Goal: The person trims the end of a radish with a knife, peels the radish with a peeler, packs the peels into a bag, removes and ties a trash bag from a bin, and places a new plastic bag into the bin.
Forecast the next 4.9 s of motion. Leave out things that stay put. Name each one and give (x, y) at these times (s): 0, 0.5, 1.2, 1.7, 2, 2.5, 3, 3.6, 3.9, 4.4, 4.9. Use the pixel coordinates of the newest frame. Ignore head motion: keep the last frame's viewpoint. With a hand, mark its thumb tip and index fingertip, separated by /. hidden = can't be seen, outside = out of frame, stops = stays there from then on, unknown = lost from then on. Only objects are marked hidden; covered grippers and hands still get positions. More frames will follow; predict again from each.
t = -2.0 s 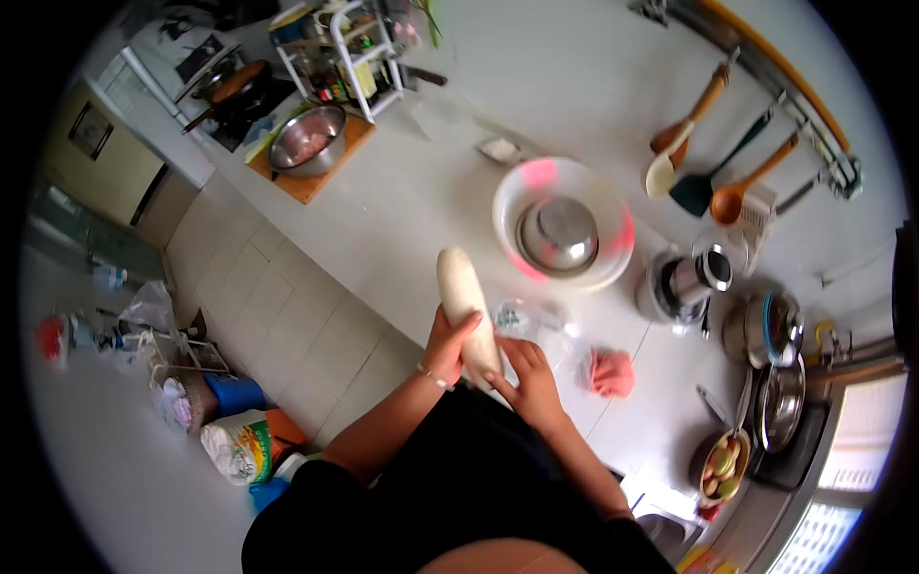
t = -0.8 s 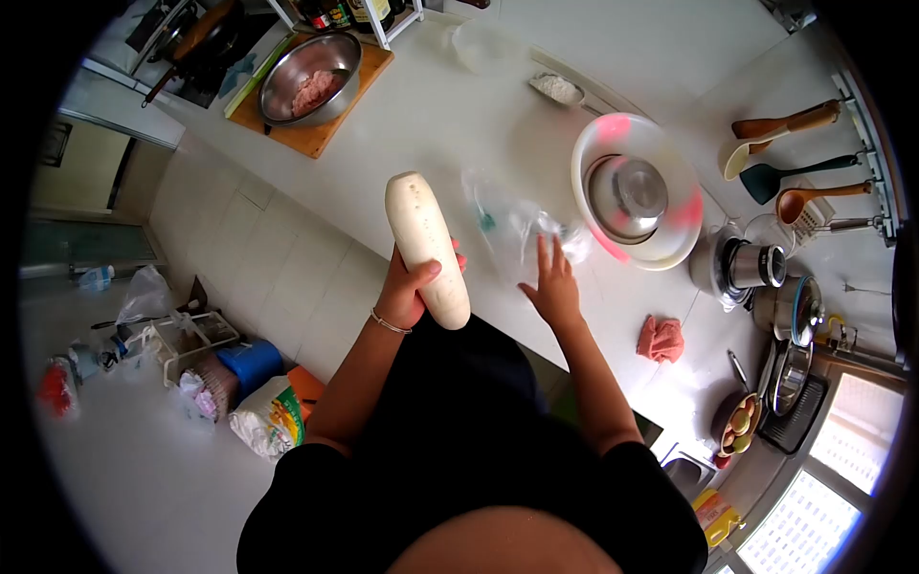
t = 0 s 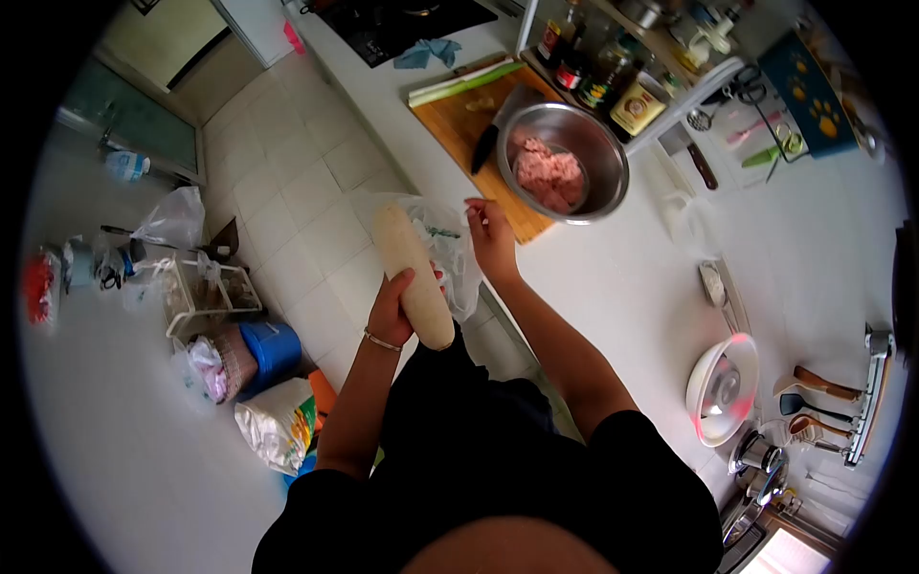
white radish: (414, 277) (364, 210) (605, 438) (682, 537) (692, 530) (701, 536) (685, 527) (681, 526) (688, 527) (715, 519) (691, 523)
clear plastic bag with green print: (442, 258) (405, 184) (639, 464) (659, 550) (680, 543) (688, 554) stops
cleaver with black handle: (501, 122) (509, 103) (702, 466) outside outside outside (709, 552) (701, 549) (693, 543) (711, 558) (704, 562)
left hand: (407, 269)/(423, 255) (363, 211)/(371, 194) (598, 456)/(615, 424) (678, 549)/(688, 536) (691, 541)/(696, 530) (691, 543)/(711, 529) (678, 531)/(694, 523) (672, 527)/(693, 521) (675, 528)/(699, 525) (728, 518)/(723, 509) (699, 524)/(695, 518)
right hand: (466, 217)/(469, 200) (469, 135)/(492, 133) (659, 473)/(666, 464) outside outside outside (672, 558)/(687, 553) (666, 553)/(677, 550) (663, 547)/(666, 543) (680, 561)/(683, 556) (664, 565)/(683, 563)

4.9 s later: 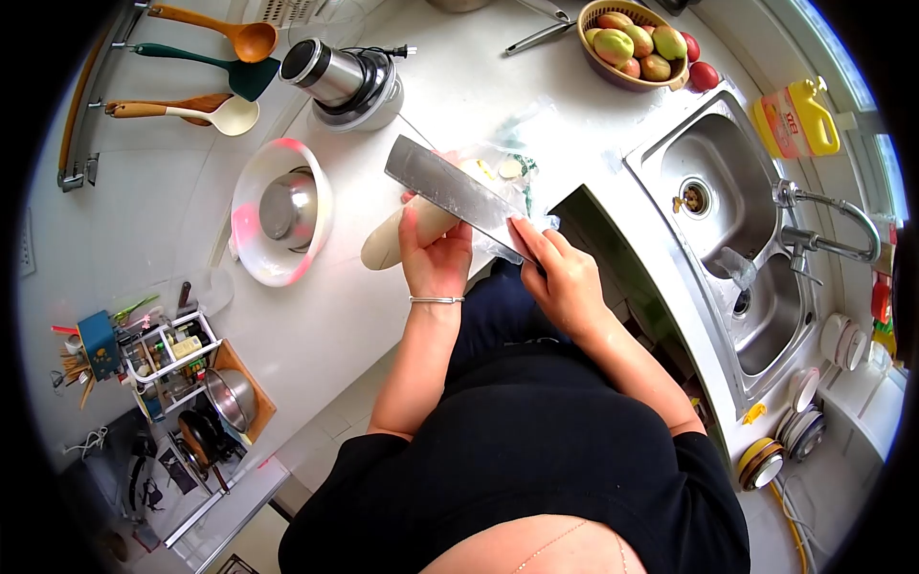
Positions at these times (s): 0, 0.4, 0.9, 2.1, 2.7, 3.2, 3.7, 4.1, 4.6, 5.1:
white radish: (414, 228) (422, 228) (438, 223) (480, 216) (314, 288) (353, 319) (339, 328) (282, 340) (314, 344) (291, 331)
cleaver with black handle: (459, 197) (488, 188) (500, 176) (568, 130) (433, 203) (407, 202) (394, 212) (368, 270) (381, 235) (381, 245)
left hand: (407, 210)/(426, 195) (414, 215)/(418, 197) (431, 212)/(437, 197) (473, 205)/(483, 199) (330, 292)/(315, 273) (346, 320)/(356, 301) (337, 328)/(344, 314) (291, 346)/(281, 325) (306, 344)/(310, 337) (286, 332)/(285, 321)
right hand: (529, 265)/(516, 218) (534, 259)/(526, 222) (535, 243)/(529, 214) (581, 172)/(579, 174) (448, 242)/(443, 239) (433, 211)/(412, 201) (427, 213)/(405, 210) (387, 259)/(368, 268) (409, 225)/(388, 231) (134, 382)/(127, 390)

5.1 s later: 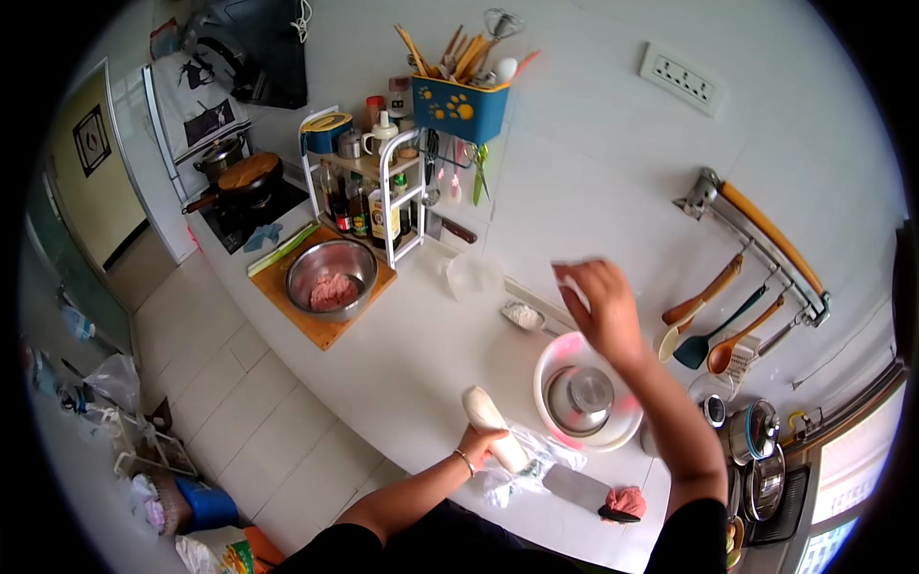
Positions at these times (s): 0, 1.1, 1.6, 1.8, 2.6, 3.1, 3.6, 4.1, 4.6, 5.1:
white radish: (495, 429) (479, 387) (471, 384) (469, 379) (468, 375) (462, 374) (457, 372) (459, 369) (458, 368) (449, 363)
metal whisk: (498, 32) (498, 32) (502, 28) (487, 14) (480, 15) (490, 22) (425, 30) stops
white plastic ladle: (505, 69) hidden hidden (488, 50) (481, 55) (481, 55) (481, 55) (481, 55) hidden hidden
left hand: (506, 433)/(495, 415) (479, 390)/(496, 386) (470, 387)/(483, 380) (470, 383)/(482, 376) (469, 378)/(481, 372) (460, 376)/(472, 369) (458, 374)/(470, 368) (459, 372)/(471, 366) (458, 372)/(470, 365) (450, 367)/(462, 359)
right hand: (568, 286)/(562, 265) (496, 76)/(489, 74) (513, 83)/(512, 89) (513, 71)/(504, 72) (470, 103)/(477, 103) (462, 79)/(475, 85) (449, 62)/(449, 57) (452, 98)/(465, 93) (470, 67)/(475, 59) (468, 69)/(462, 73)

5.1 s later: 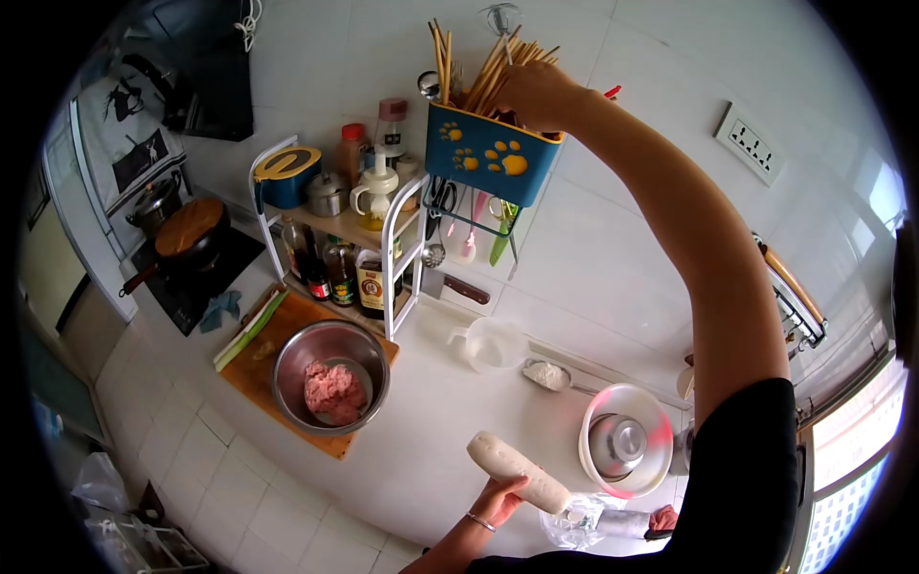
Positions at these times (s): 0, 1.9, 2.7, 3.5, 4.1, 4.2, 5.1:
white radish: (518, 472) hidden (499, 483) (501, 468) (500, 464) stops

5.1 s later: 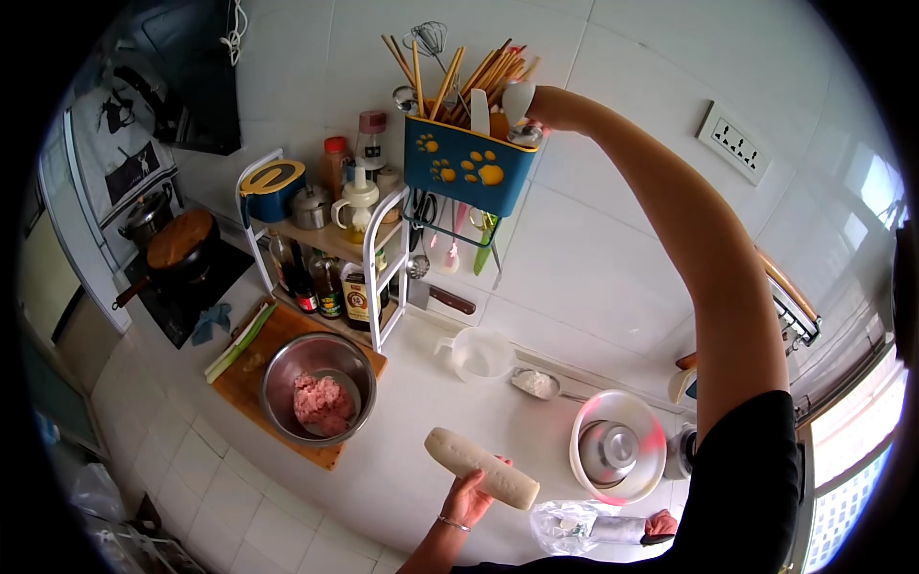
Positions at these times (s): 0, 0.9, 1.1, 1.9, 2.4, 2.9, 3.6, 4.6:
metal whisk: (431, 44) (431, 44) (431, 44) (431, 44) (431, 44) (431, 44) (431, 44) (499, 33)
right hand: (512, 111)/(520, 115) (490, 139)/(504, 152) (483, 137)/(495, 146) (495, 175)/(505, 158) (491, 167)/(500, 154) (512, 135)/(513, 129) (498, 129)/(485, 126) (493, 79)/(500, 80)

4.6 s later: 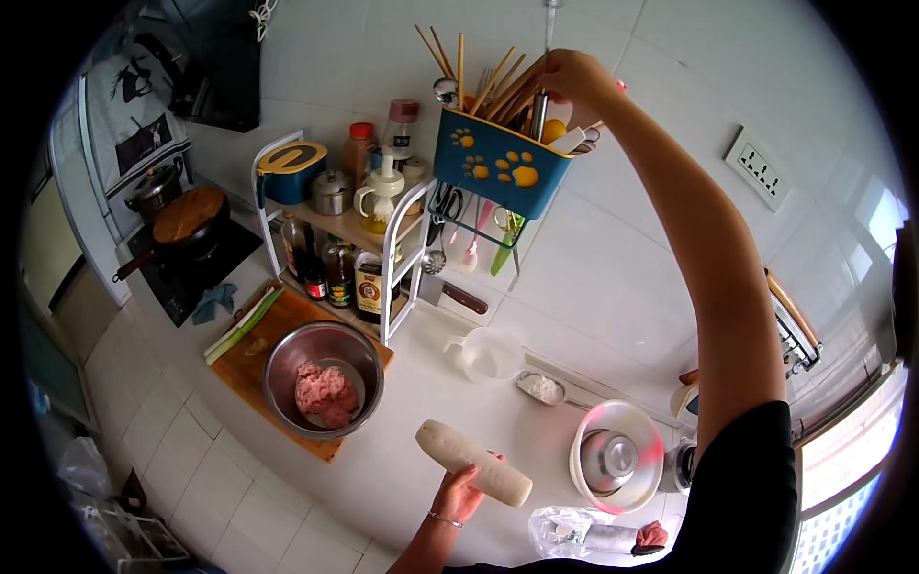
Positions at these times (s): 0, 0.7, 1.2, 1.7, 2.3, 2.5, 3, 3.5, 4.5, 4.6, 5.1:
white radish: (474, 462) (471, 461) (470, 460) (459, 458) (460, 458) (464, 458) (469, 465) (503, 496) (556, 547) (556, 547) (566, 549)
metal whisk: (549, 36) (587, 42) (635, 85) (635, 85) (635, 85) (635, 85) (635, 85) hidden hidden hidden hidden
small metal peeler: hidden hidden hidden hidden hidden hidden hidden hidden (577, 532) (575, 508) (604, 525)
left hand: (473, 466)/(482, 449) (471, 466)/(476, 447) (469, 464)/(476, 446) (459, 463)/(465, 445) (460, 461)/(464, 443) (464, 462)/(469, 443) (468, 469)/(476, 449) (510, 502)/(513, 481) (563, 549)/(550, 532) (562, 548)/(547, 532) (574, 543)/(567, 533)
right hand: (536, 81)/(542, 82) (561, 76)/(564, 91) (505, 123)/(501, 128) (483, 131)/(488, 129) (495, 112)/(498, 112) (514, 139)/(517, 134) (484, 96)/(482, 95) (729, 277)/(707, 252) (582, 535)/(579, 526) (573, 520)/(571, 509) (603, 538)/(601, 526)

